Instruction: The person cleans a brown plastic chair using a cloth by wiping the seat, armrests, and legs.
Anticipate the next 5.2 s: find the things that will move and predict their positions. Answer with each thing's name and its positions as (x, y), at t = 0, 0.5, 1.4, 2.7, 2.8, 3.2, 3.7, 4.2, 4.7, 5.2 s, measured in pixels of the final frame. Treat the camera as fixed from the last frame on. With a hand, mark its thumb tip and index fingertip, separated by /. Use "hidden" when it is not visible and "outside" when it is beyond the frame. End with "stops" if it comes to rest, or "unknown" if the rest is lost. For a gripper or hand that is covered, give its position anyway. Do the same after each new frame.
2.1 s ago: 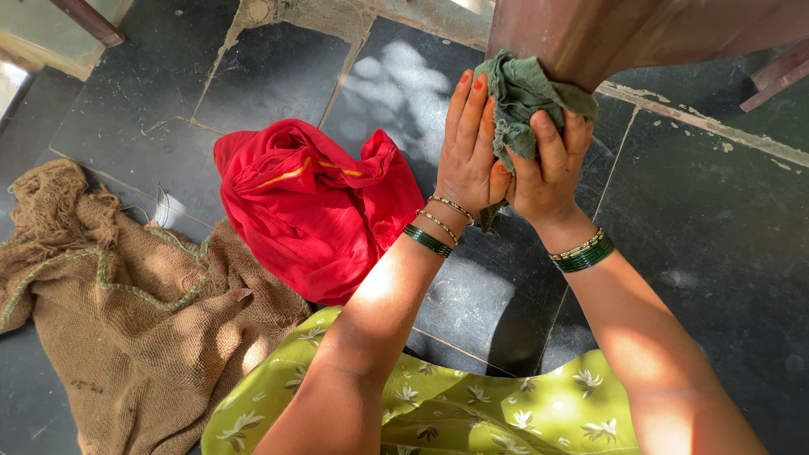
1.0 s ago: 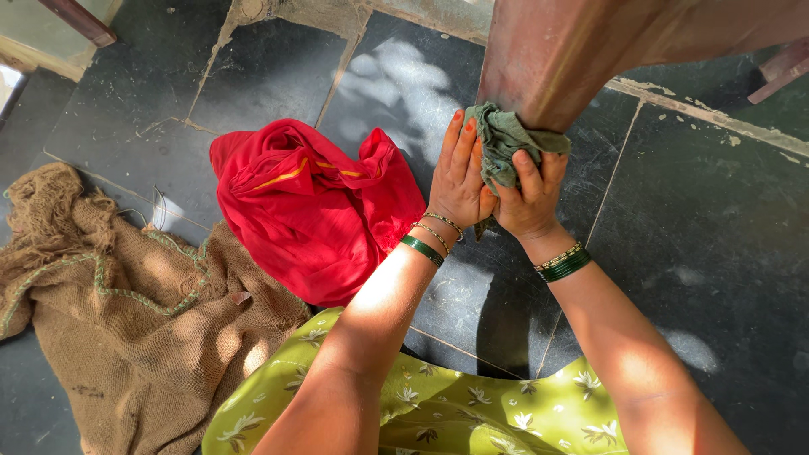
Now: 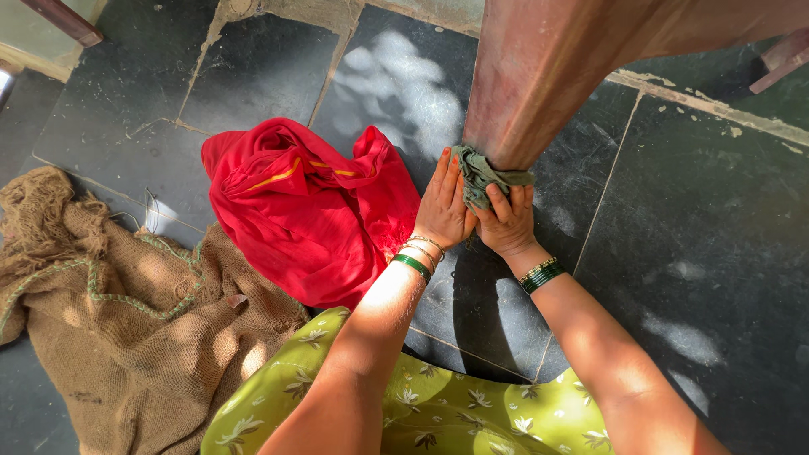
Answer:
green cleaning cloth: (484, 174) (482, 183) (479, 193) (507, 89) (503, 91) (509, 81) (611, 128) (632, 146) (776, 186) outside
brown plastic armchair: (582, 38) (582, 38) (582, 38) (582, 38) (582, 38) (582, 38) (582, 38) outside outside outside
left hand: (476, 203)/(464, 164) (476, 212)/(464, 171) (460, 222)/(454, 174) (502, 132)/(488, 68) (489, 119)/(415, 46) (498, 104)/(466, 22) (581, 139)/(561, 121) (707, 15)/outside outside outside
right hand: (471, 199)/(470, 190) (473, 207)/(467, 198) (472, 221)/(469, 200) (496, 135)/(548, 99) (481, 134)/(559, 95) (464, 107)/(578, 70) (555, 115)/(720, 129) (583, 85)/(789, 107) (720, 126)/outside outside

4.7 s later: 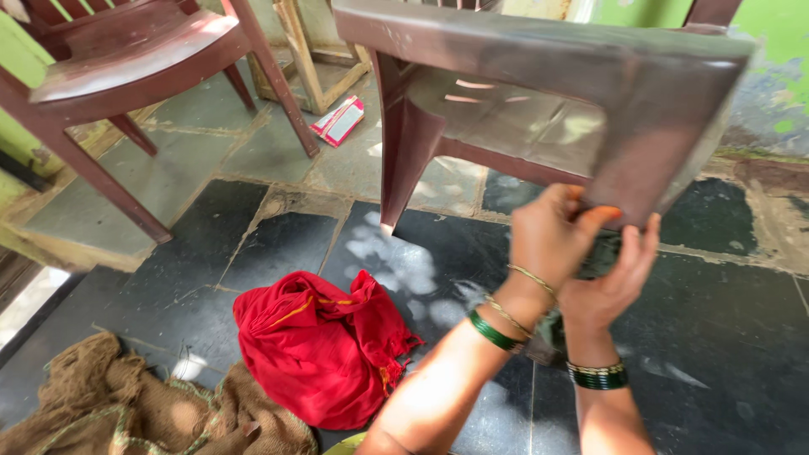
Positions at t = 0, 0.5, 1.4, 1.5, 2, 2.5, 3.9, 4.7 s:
green cleaning cloth: (584, 265) (628, 243) (712, 255) (750, 252) (783, 261) (614, 204) (590, 229) (521, 196)
brown plastic armchair: (544, 114) (562, 125) (602, 133) (622, 135) (661, 140) (639, 141) (628, 147) (606, 151)
left hand: (614, 208)/(588, 198) (540, 180)/(530, 163) (543, 181)/(565, 155) (565, 186)/(584, 161) (551, 194)/(557, 175) (474, 184)/(470, 168) (481, 226)/(465, 191) (519, 239)/(523, 207)
right hand: (552, 242)/(627, 230) (601, 219)/(694, 204) (717, 222)/(789, 218) (748, 224)/outside (792, 233)/outside (587, 224)/(616, 177) (581, 214)/(644, 177) (533, 213)/(534, 189)

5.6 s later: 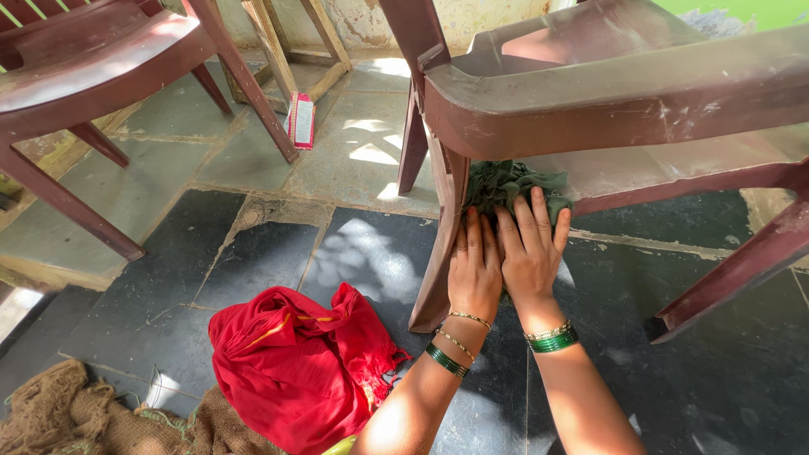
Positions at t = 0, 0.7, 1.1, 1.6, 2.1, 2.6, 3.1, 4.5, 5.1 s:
green cleaning cloth: (506, 190) (507, 191) (505, 196) (494, 224) (487, 242) (472, 274) (453, 299) (426, 332) (416, 336)
left hand: (488, 249)/(480, 217) (485, 249)/(480, 216) (481, 260)/(477, 225) (470, 284)/(464, 251) (465, 299)/(458, 266) (460, 321)/(452, 289) (450, 327)/(426, 320) (419, 339)/(413, 336) (407, 347)/(405, 338)
right hand: (501, 224)/(500, 210) (491, 231)/(492, 210) (488, 240)/(490, 220) (477, 264)/(476, 244) (468, 278)/(467, 259) (459, 305)/(456, 284) (442, 301)/(448, 286) (432, 318)/(432, 308) (424, 339)/(421, 325)

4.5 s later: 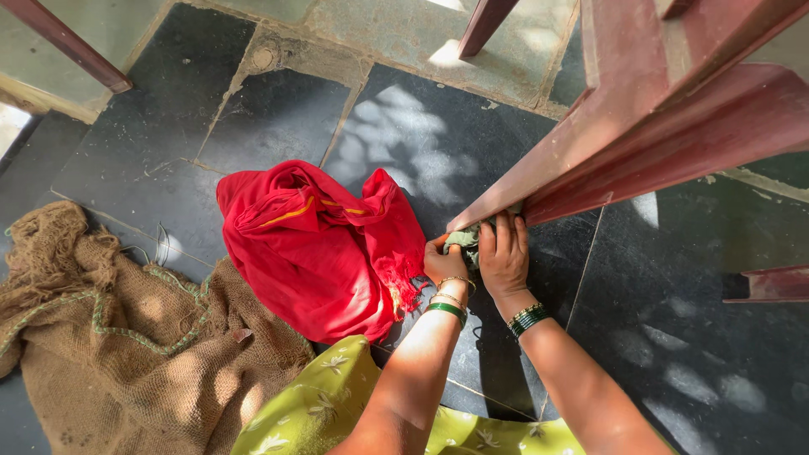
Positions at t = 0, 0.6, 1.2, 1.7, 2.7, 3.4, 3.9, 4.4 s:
green cleaning cloth: (468, 240) (455, 244) (457, 263) (476, 239) (496, 222) (639, 147) (699, 97) (623, 138)
left hand: (454, 243)/(447, 238) (441, 252)/(442, 243) (445, 276)/(449, 252) (455, 241)/(444, 233) (490, 239)/(478, 229) (609, 197)/(605, 172) (614, 184)/(631, 133) (576, 203)/(568, 164)
right hand: (482, 229)/(486, 219) (465, 249)/(465, 234) (469, 263)/(460, 250) (511, 227)/(502, 229) (507, 229)/(516, 203) (665, 168)/(670, 151) (653, 151)/(666, 124) (579, 176)/(593, 165)

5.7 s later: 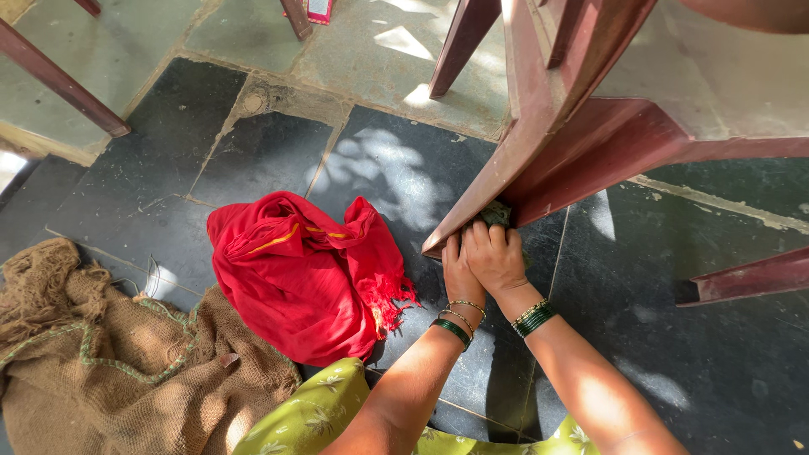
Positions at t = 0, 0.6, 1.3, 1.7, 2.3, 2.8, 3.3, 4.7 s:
green cleaning cloth: (494, 217) (475, 238) (445, 259) (481, 306) (574, 281) (622, 219) (578, 131) (505, 202)
left hand: (480, 251)/(470, 228) (460, 267)/(455, 247) (442, 277)/(441, 261) (442, 284)/(445, 274) (541, 216)/(577, 214) (576, 170)/(585, 143) (536, 130)/(549, 31) (456, 153)/(448, 136)
right hand: (470, 233)/(474, 234) (453, 252)/(454, 242) (449, 269)/(447, 266) (480, 297)/(475, 300) (606, 258)/(613, 199) (632, 209)/(658, 179) (605, 107)/(632, 50) (519, 206)/(540, 190)

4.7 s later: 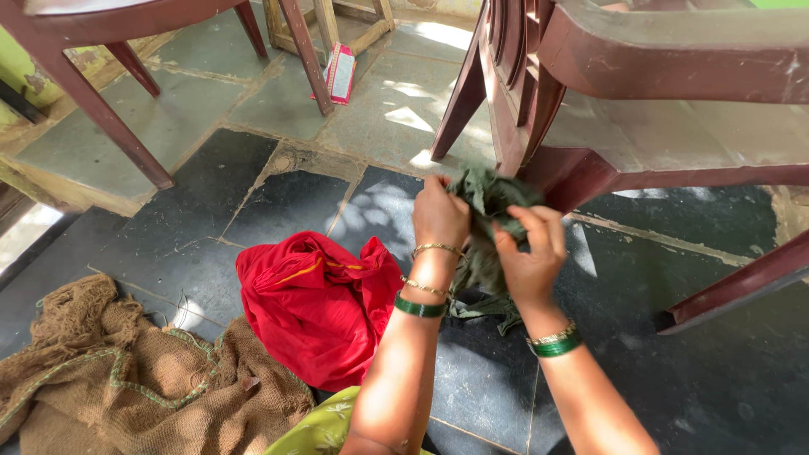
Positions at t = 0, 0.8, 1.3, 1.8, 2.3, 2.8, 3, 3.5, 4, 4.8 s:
green cleaning cloth: (488, 225) (490, 213) (474, 234) (489, 189) (507, 168) (505, 162) (505, 164) (495, 179) (487, 193) (469, 216)
left hand: (450, 191)/(443, 179) (487, 231)/(482, 209) (470, 255)/(472, 244) (497, 197)/(472, 164) (484, 179)/(472, 154) (514, 196)/(508, 169) (507, 200)/(503, 181) (486, 208)/(489, 203) (478, 217)/(481, 216) (460, 235)/(463, 234)
right hand: (497, 225)/(511, 210) (474, 240)/(501, 201) (469, 256)/(482, 224) (492, 208)/(501, 182) (541, 178)/(566, 151) (523, 196)/(558, 137) (513, 192)/(559, 151) (495, 204)/(539, 177) (484, 217)/(526, 195) (464, 238)/(498, 218)

